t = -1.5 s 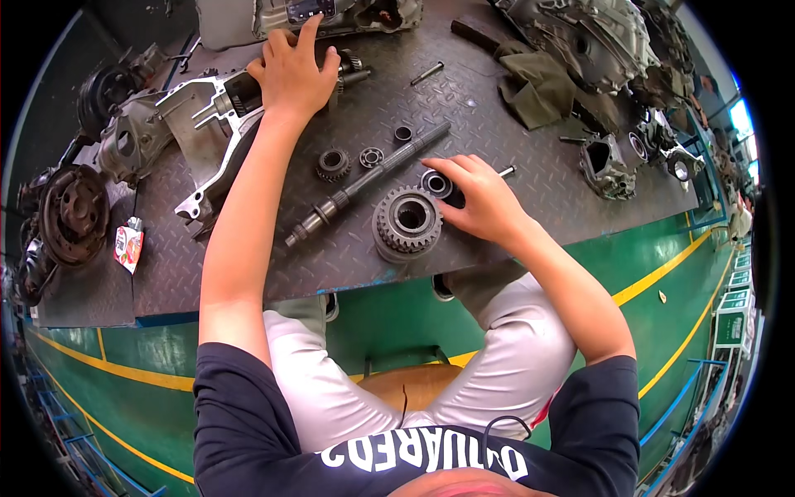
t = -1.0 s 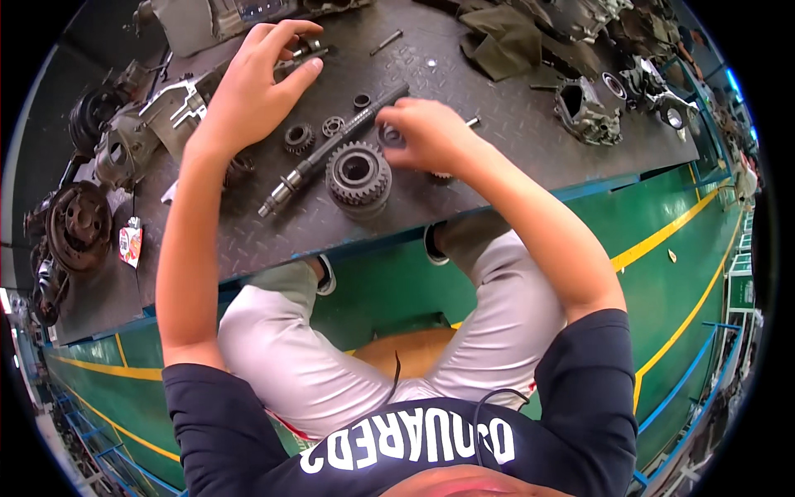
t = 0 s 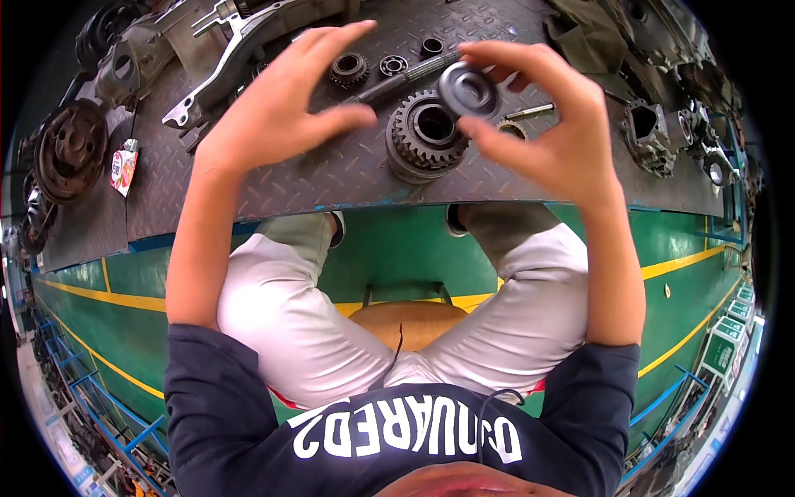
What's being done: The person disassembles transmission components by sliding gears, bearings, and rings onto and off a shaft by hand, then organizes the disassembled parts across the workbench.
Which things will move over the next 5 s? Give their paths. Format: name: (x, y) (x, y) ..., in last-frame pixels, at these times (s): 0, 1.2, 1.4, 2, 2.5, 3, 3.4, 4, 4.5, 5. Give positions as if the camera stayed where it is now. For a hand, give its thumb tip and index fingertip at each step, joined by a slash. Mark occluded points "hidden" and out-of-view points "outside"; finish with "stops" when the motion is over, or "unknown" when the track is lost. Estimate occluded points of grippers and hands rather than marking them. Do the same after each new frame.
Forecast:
silver ball bearing: (468, 91) (532, 75) stops
brass synchronizer ring: (511, 132) (511, 132) (513, 139) (480, 68) (427, 122) stops
left hand: (366, 117)/(371, 25) (414, 142)/(434, 67) (414, 156)/(435, 83) (438, 167)/(445, 96) (446, 168)/(450, 93) (447, 170)/(448, 93) (444, 167)/(445, 91) (445, 170)/(444, 94) (444, 168)/(448, 91) (436, 165)/(448, 90)
right hand: (480, 119)/(469, 51) (554, 118)/(550, 97) (490, 164)/(489, 120) (486, 99)/(497, 17) (473, 151)/(434, 77) (470, 151)/(438, 74) (468, 149)/(435, 79) (475, 148)/(434, 72) (460, 150)/(435, 68) (463, 148)/(434, 69)

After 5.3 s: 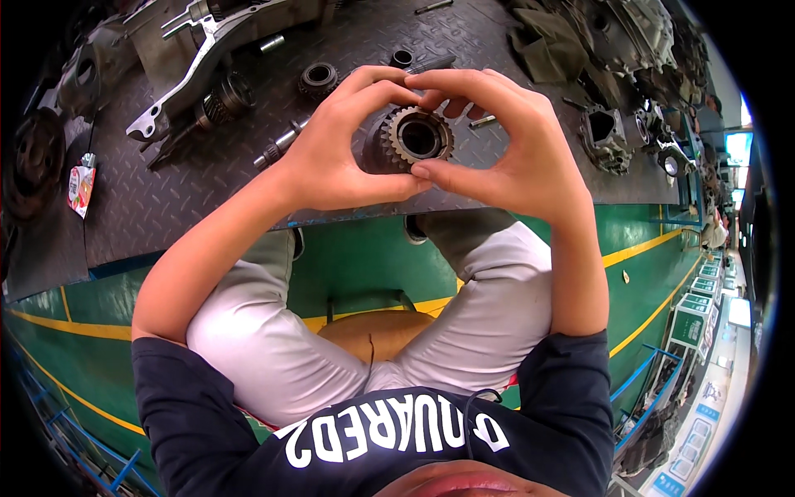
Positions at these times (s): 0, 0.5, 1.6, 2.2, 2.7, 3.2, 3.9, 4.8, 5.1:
brass synchronizer ring: (421, 135) (428, 136) (468, 108) (455, 131) stops
small dark metal sleeve: (401, 58) (401, 58) (401, 58) (401, 58) (401, 59) (400, 48) (419, 137) stops
left hand: (412, 183)/(420, 111) (405, 177)/(416, 106) (411, 183)/(419, 110) (304, 84)/(320, 58) (317, 97)/(313, 67) (315, 98)/(306, 76) (319, 91)/(310, 79) (311, 82)/(309, 77) (310, 82)/(310, 77)
right hand: (436, 163)/(421, 84) (436, 162)/(420, 85) (463, 121)/(460, 66) (447, 101)/(442, 79) (407, 68)/(417, 49) (402, 52)/(408, 36) (439, 149)/(421, 119) stops

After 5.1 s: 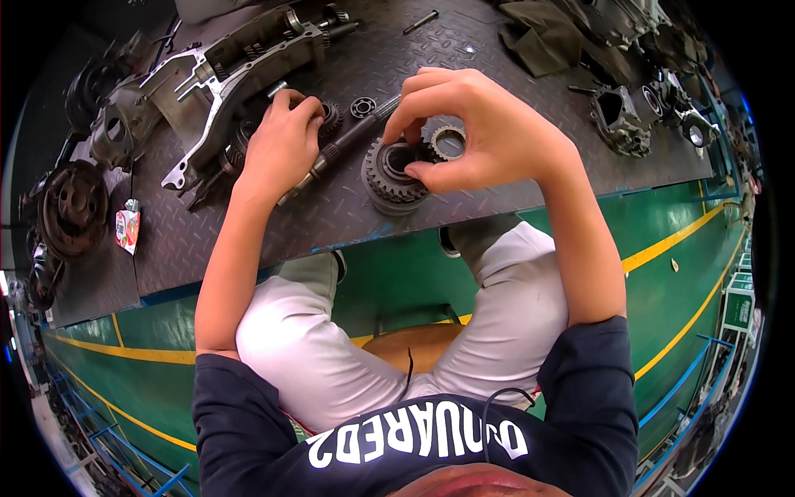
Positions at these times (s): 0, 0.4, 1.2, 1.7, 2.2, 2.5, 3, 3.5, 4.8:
small helical gear: (325, 118) (327, 119) (327, 120) (323, 119) (321, 116) (314, 92) (333, 64) (357, 63) (355, 70)
left hand: (317, 120)/(318, 114) (317, 119)/(316, 114) (316, 120)/(316, 115) (323, 128)/(318, 120) (324, 131)/(317, 118) (317, 101)/(311, 98) (268, 75)/(330, 42) (251, 74)/(346, 48) (206, 70)/(344, 55)
right hand: (424, 165)/(410, 143) (427, 159)/(412, 141) (429, 117)/(411, 107) (433, 115)/(411, 104) (438, 111)/(421, 100) (439, 96)/(423, 86) (361, 125)/outside (369, 104)/(374, 23) (364, 107)/(376, 31)

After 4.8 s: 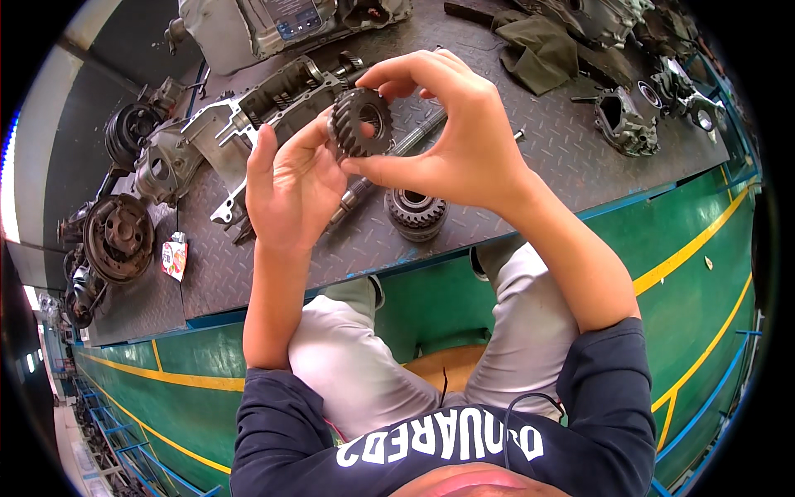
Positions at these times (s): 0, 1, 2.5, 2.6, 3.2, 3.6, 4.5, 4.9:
small helical gear: (361, 123) (357, 132) (391, 139) (394, 142) (349, 150) (348, 157) (342, 163) (342, 163)
long splined steel shaft: (378, 175) (378, 175) (378, 175) (378, 175) (378, 175) (378, 175) (375, 166) (272, 233)
left hand: (246, 127)/(354, 110) (360, 157)/(349, 139) (364, 130)/(375, 121) (352, 113)/(372, 101) (360, 139)/(349, 124) (347, 141)/(345, 130) (370, 189)/(356, 180) (318, 238)/(326, 221)
right hand: (374, 151)/(374, 88) (381, 94)/(354, 131) (428, 119)/(408, 111) (442, 107)/(421, 92) (433, 193)/(411, 149) (451, 229)/(383, 177) (465, 200)/(440, 124) (462, 165)/(469, 83)

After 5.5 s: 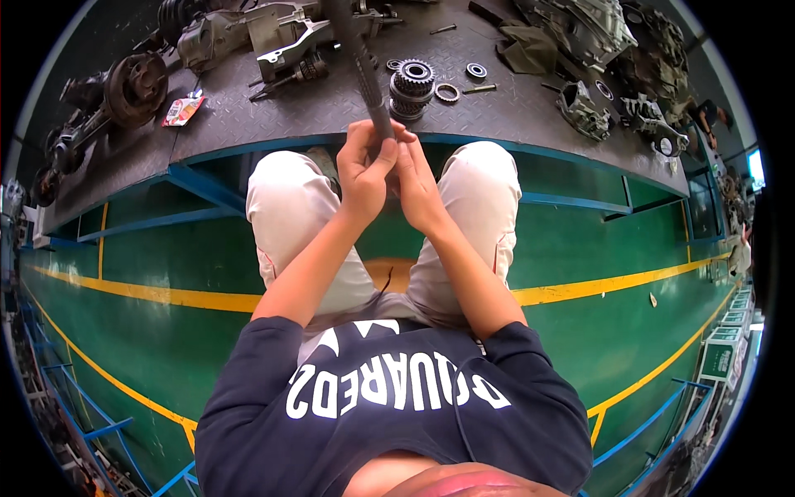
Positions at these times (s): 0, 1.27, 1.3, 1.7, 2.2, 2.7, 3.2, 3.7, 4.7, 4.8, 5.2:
large stacked gear cluster: (411, 89) (395, 75) (395, 76) (390, 80) (402, 82) (411, 82) (427, 78) (427, 80) (423, 89) (428, 91) (421, 91)
long splined steel shaft: (363, 65) (486, 112) (487, 113) (482, 119) (470, 110) (470, 110) (514, 78) (460, 12) (418, 36) (430, 32) (423, 27)
left hand: (394, 138)/(395, 129) (416, 108)/(390, 65) (414, 111)/(387, 63) (404, 117)/(381, 74) (425, 87)/(407, 59) (436, 93)/(412, 62) (450, 91)/(428, 58) (445, 93)/(423, 61) (432, 122)/(399, 74) (437, 121)/(406, 85) (434, 119)/(399, 92)
right hand: (401, 145)/(386, 129) (462, 145)/(445, 157) (464, 145)/(446, 157) (459, 150)/(443, 161) (455, 152)/(441, 165) (532, 145)/(529, 171) (586, 97)/(599, 121) outside outside outside outside

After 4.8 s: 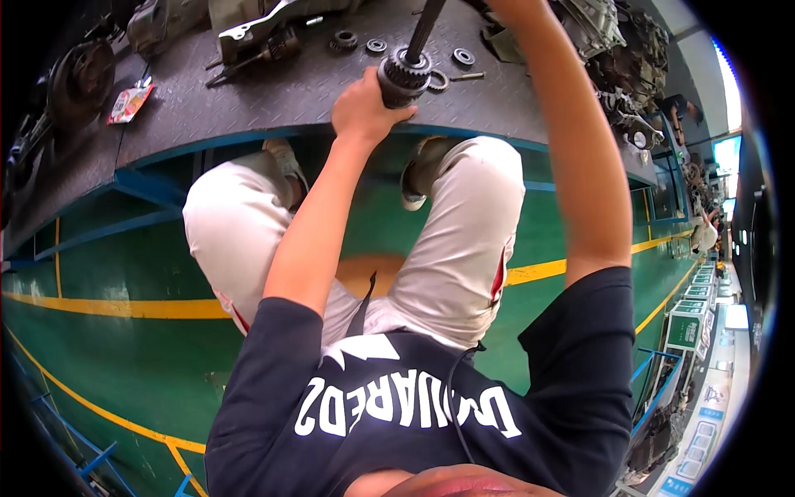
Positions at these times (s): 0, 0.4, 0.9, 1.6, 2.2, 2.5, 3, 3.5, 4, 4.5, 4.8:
large stacked gear cluster: (404, 77) (395, 77) (394, 61) (391, 49) (404, 14) (409, 16) (429, 32) (458, 47) (468, 62) (480, 64) (481, 62)
long splined steel shaft: (430, 15) (426, 9) (418, 17) (412, 30) (417, 45) (396, 52) (425, 48) (451, 47) (441, 52) (457, 40) (454, 34)
left hand: (413, 110)/(379, 70) (410, 108)/(371, 77) (414, 90)/(380, 61) (416, 84)/(385, 49) (438, 42)/(412, 5) (431, 42)/outside (440, 54)/(417, 7) (448, 57)/(454, 9) (431, 60)/(473, 19) (401, 103)/(373, 73) (388, 108)/(373, 78)
right hand: outside outside outside outside outside outside outside (493, 25)/(468, 8) (519, 69)/(493, 47) (519, 85)/(504, 55) (522, 86)/(511, 60)

